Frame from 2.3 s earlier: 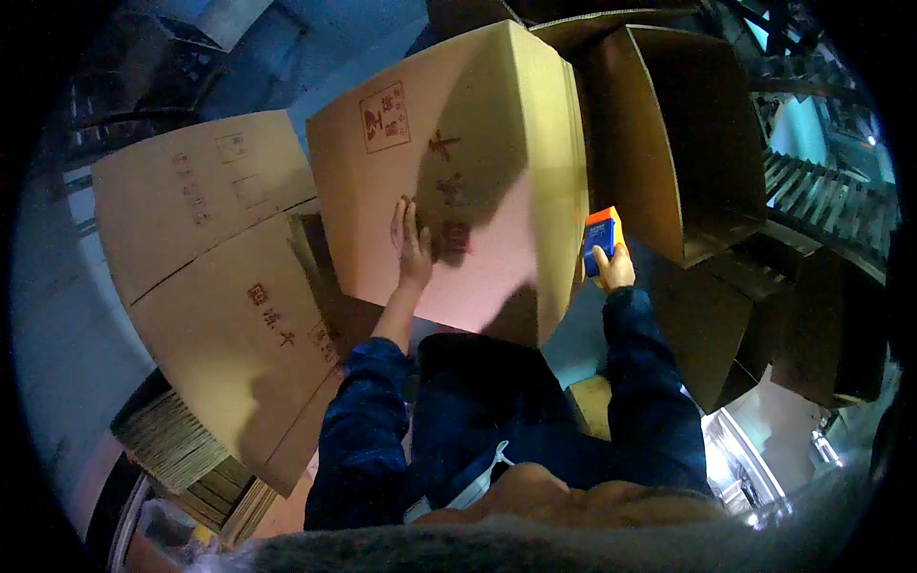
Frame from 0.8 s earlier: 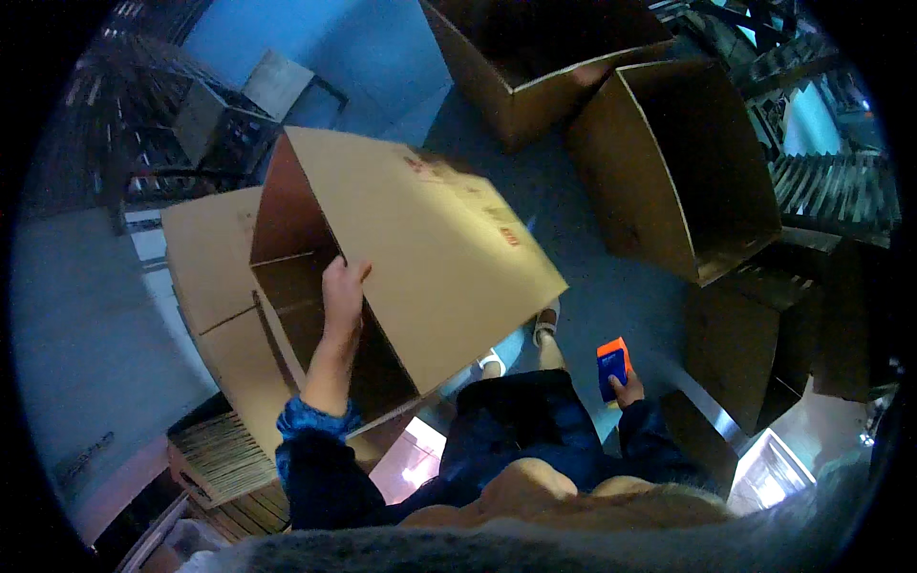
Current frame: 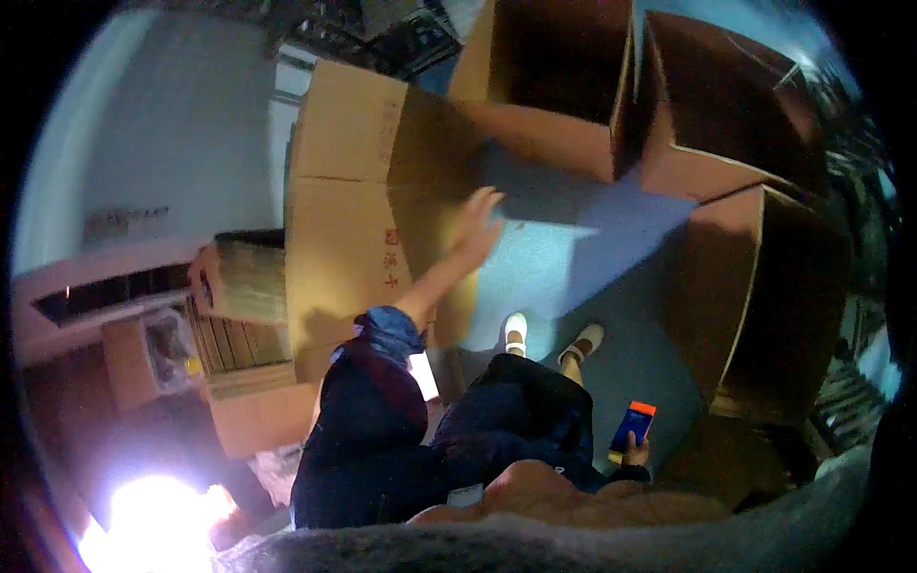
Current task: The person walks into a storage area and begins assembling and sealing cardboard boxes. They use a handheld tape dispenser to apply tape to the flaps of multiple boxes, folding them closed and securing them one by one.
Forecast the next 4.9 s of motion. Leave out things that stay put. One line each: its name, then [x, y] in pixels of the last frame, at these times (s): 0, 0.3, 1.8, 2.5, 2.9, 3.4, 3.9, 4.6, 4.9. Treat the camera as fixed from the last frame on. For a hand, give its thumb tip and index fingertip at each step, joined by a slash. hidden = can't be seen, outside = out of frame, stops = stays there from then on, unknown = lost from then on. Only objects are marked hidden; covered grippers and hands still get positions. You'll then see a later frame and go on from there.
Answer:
blue and orange tape dispenser: [632, 430] [641, 423] [448, 243] [573, 439] [585, 509] [639, 377] [588, 361] [660, 279] [640, 303]
cardboard box with red print: [372, 215] [355, 215] [369, 236] [434, 346] [525, 346] [498, 343] [532, 331] [521, 365] [511, 368]
left hand: [495, 224]/[495, 199] [328, 277]/[307, 269] [396, 318]/[375, 283] [366, 416]/[357, 402] [395, 326]/[385, 309] [390, 317]/[380, 299] [544, 342]/[505, 308] [548, 352]/[509, 313] [369, 392]/[353, 376]
right hand: [630, 431]/[637, 432] [636, 423]/[641, 423] [417, 224]/[450, 219] [562, 409]/[577, 406] [602, 512]/[616, 499] [618, 411]/[641, 398] [572, 384]/[591, 374] [637, 316]/[653, 299] [631, 323]/[640, 309]

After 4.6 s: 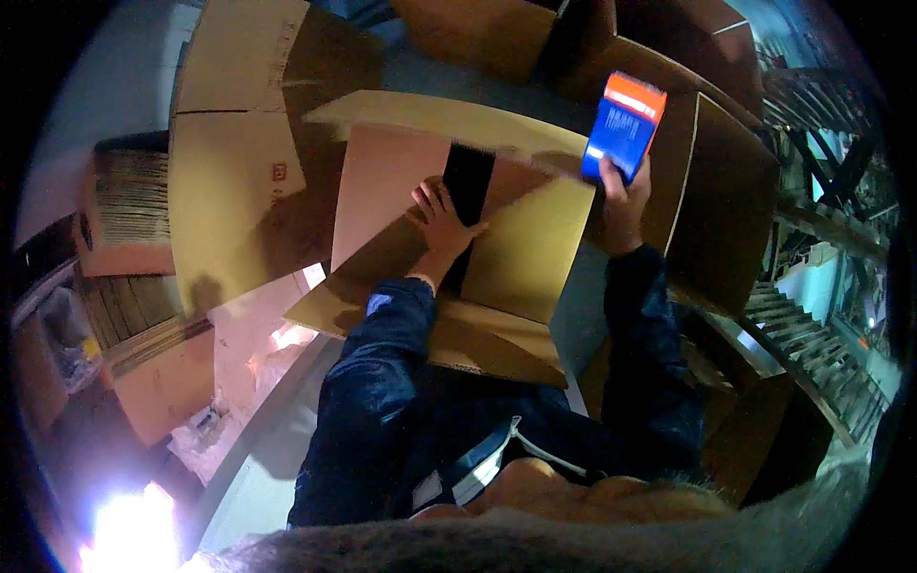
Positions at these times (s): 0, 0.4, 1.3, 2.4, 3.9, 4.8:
blue and orange tape dispenser: [623, 129] [587, 165] [602, 161] [410, 207] [390, 195] [387, 185]
cardboard box with red print: [458, 236] [443, 245] [465, 205] stops
left hand: [483, 225]/[438, 185] [289, 287]/[268, 270] [365, 184]/[354, 166] [371, 195]/[382, 194] [308, 176]/[301, 171] [384, 178]/[377, 178]
right hand: [603, 161]/[614, 149] [580, 183]/[586, 172] [593, 181]/[598, 169] [423, 207]/[430, 200] [391, 199]/[413, 187] [383, 183]/[409, 180]

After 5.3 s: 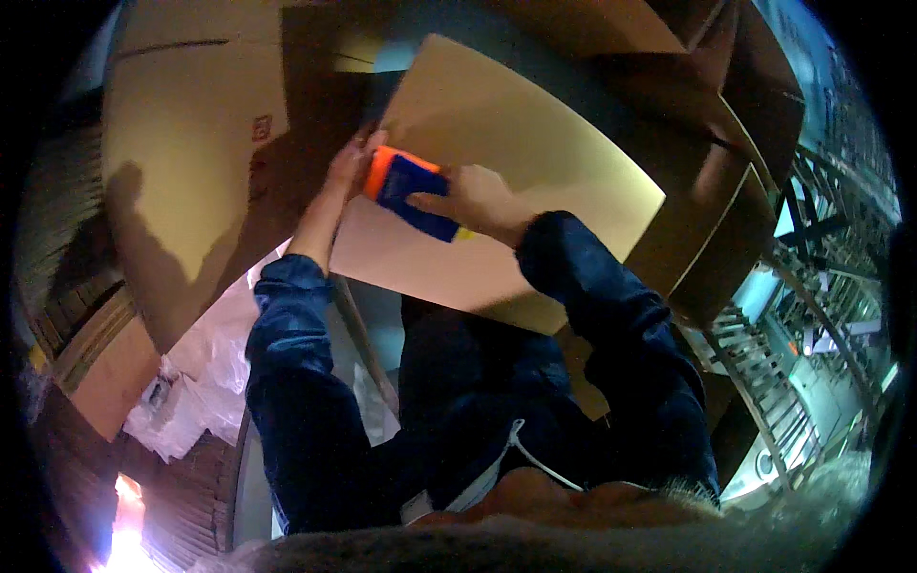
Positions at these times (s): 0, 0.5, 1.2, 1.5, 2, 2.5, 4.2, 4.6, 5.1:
blue and orange tape dispenser: [413, 192] [632, 293] [609, 281] [606, 275] [577, 260] [585, 251] [564, 272] [599, 228] [591, 188]
cardboard box with red print: [490, 193] [483, 206] [535, 191] [553, 193] [535, 190] [494, 203] [555, 176] stops
left hand: [380, 130]/[384, 124] [334, 135]/[315, 119] [584, 241]/[602, 213] [581, 237]/[598, 210] [582, 237]/[600, 210] [587, 237]/[599, 209] [550, 216]/[554, 222] [507, 28]/[508, 34] [510, 65]/[503, 53]
right hand: [416, 203]/[441, 187] [637, 303]/[636, 282] [619, 298]/[619, 284] [608, 289]/[609, 285] [566, 272]/[572, 264] [576, 259]/[581, 260] [584, 308]/[583, 290] [612, 252]/[606, 241] [606, 203]/[596, 206]

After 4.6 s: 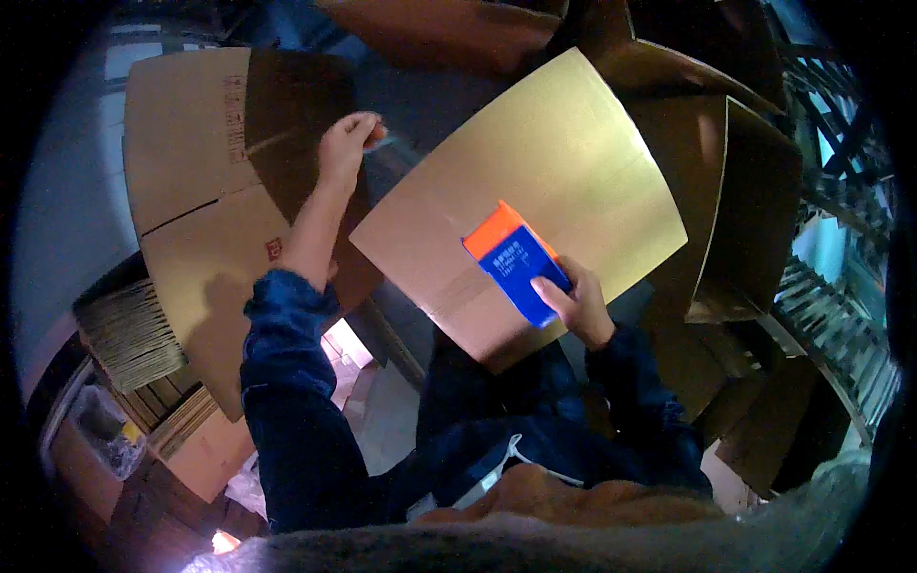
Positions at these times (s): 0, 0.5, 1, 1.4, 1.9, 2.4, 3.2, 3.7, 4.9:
blue and orange tape dispenser: [517, 264] [516, 222] [516, 222] [516, 223] [517, 221] [516, 224] [609, 354] hidden [616, 173]
cardboard box with red print: [523, 208] [523, 208] [523, 208] [523, 208] [523, 208] [523, 208] [555, 220] [541, 212] [454, 160]
left hand: [375, 120]/[383, 122] [441, 128]/[434, 118] [438, 125]/[438, 139] [444, 132]/[449, 134] [395, 88]/[392, 89] [425, 134]/[420, 126] [444, 134]/[431, 122] [453, 127]/[439, 126] [362, 238]/[339, 232]
right hand: [533, 285]/[537, 272] [531, 232]/[536, 236] [528, 233]/[536, 238] [527, 235]/[538, 240] [530, 234]/[535, 235] [528, 232]/[535, 232] [613, 362]/[619, 360] [575, 293]/[577, 287] [601, 199]/[615, 197]

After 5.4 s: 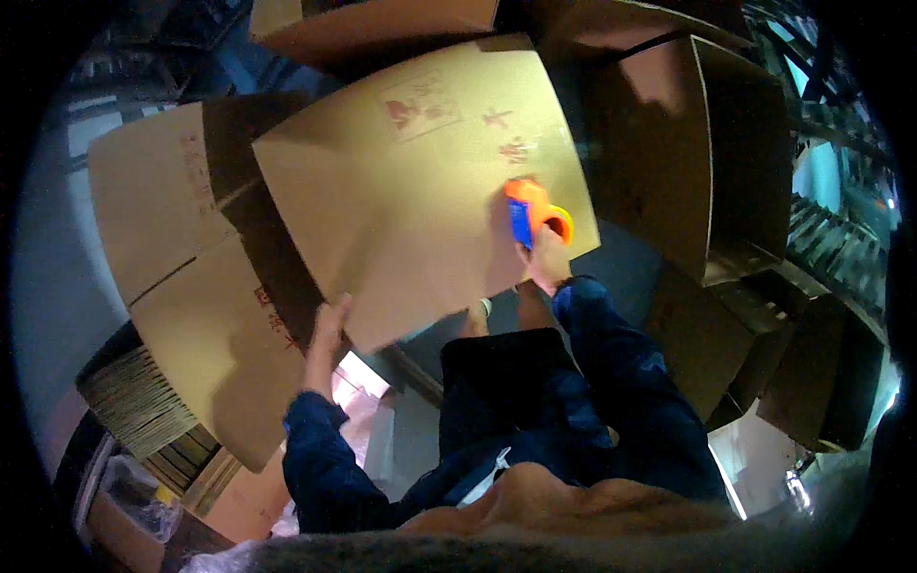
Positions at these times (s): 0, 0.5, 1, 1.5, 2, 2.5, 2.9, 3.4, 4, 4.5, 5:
blue and orange tape dispenser: [534, 213] [595, 223] [657, 295] [646, 317] [652, 292] [497, 257] [280, 296] [323, 305] [504, 351] [515, 425] [593, 270]
cardboard box with red print: [427, 186] [398, 246] [480, 138] [444, 6] stops
cardboard box with red print: [201, 265] [201, 265] [201, 265] [201, 265] [226, 289] [222, 323] [241, 354] [278, 366] [354, 380] [334, 344] [327, 294]
left hand: [349, 293]/[346, 294] [418, 306]/[424, 316] [575, 215]/[577, 193] [540, 324]/[535, 308] [267, 410]/[239, 416] [249, 428]/[236, 423] [324, 449]/[318, 441] [350, 440]/[327, 426] [359, 456]/[347, 445] [266, 354]/[255, 345] [254, 337]/[235, 327]
right hand: [522, 242]/[536, 233] [588, 243]/[598, 237] [649, 307]/[655, 301] [638, 322]/[646, 315] [649, 296]/[655, 286] [497, 275]/[502, 250] [257, 311]/[300, 275] [270, 322]/[328, 279] [463, 331]/[475, 328] [509, 397]/[512, 381] [583, 288]/[606, 268]

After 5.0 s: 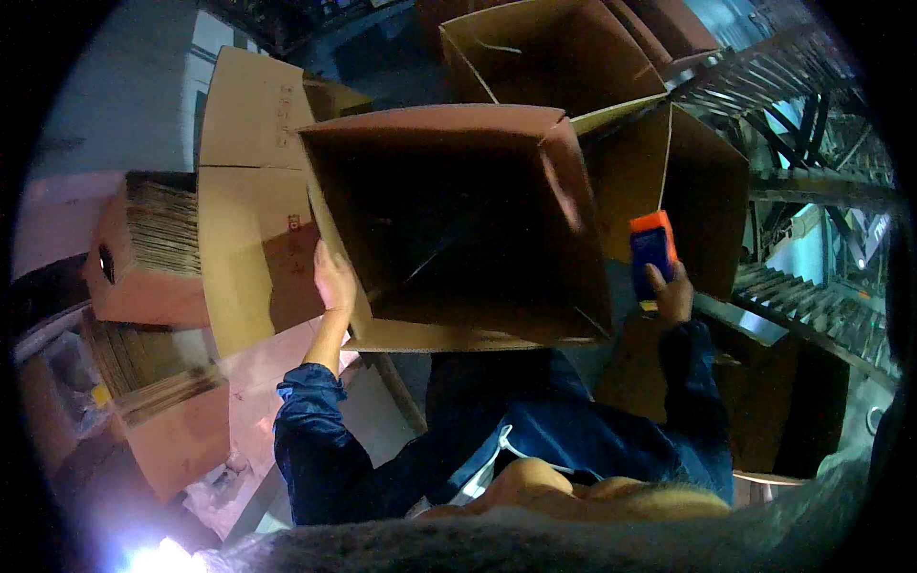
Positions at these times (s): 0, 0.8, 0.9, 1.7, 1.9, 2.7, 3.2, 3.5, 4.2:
blue and orange tape dispenser: [653, 258] [541, 166] [552, 129] [534, 191] [537, 187] [467, 234] [438, 247] [442, 245] [451, 240]
cardboard box with red print: [456, 229] [467, 247] [468, 245] [485, 262] [482, 233] stops
left hand: [337, 256]/[322, 240] [504, 280]/[465, 256] [505, 277]/[465, 251] [351, 345]/[330, 340] [364, 262]/[347, 251] [397, 236]/[377, 216] [397, 249]/[386, 243] [404, 239]/[416, 238] [375, 236]/[381, 234]
right hand: [648, 266]/[660, 260] [553, 212]/[566, 196] [564, 166]/[579, 143] [538, 211]/[553, 201] [543, 205]/[557, 195] [488, 237]/[487, 228] [452, 243]/[455, 235] [455, 242]/[458, 234] [453, 238]/[465, 228]

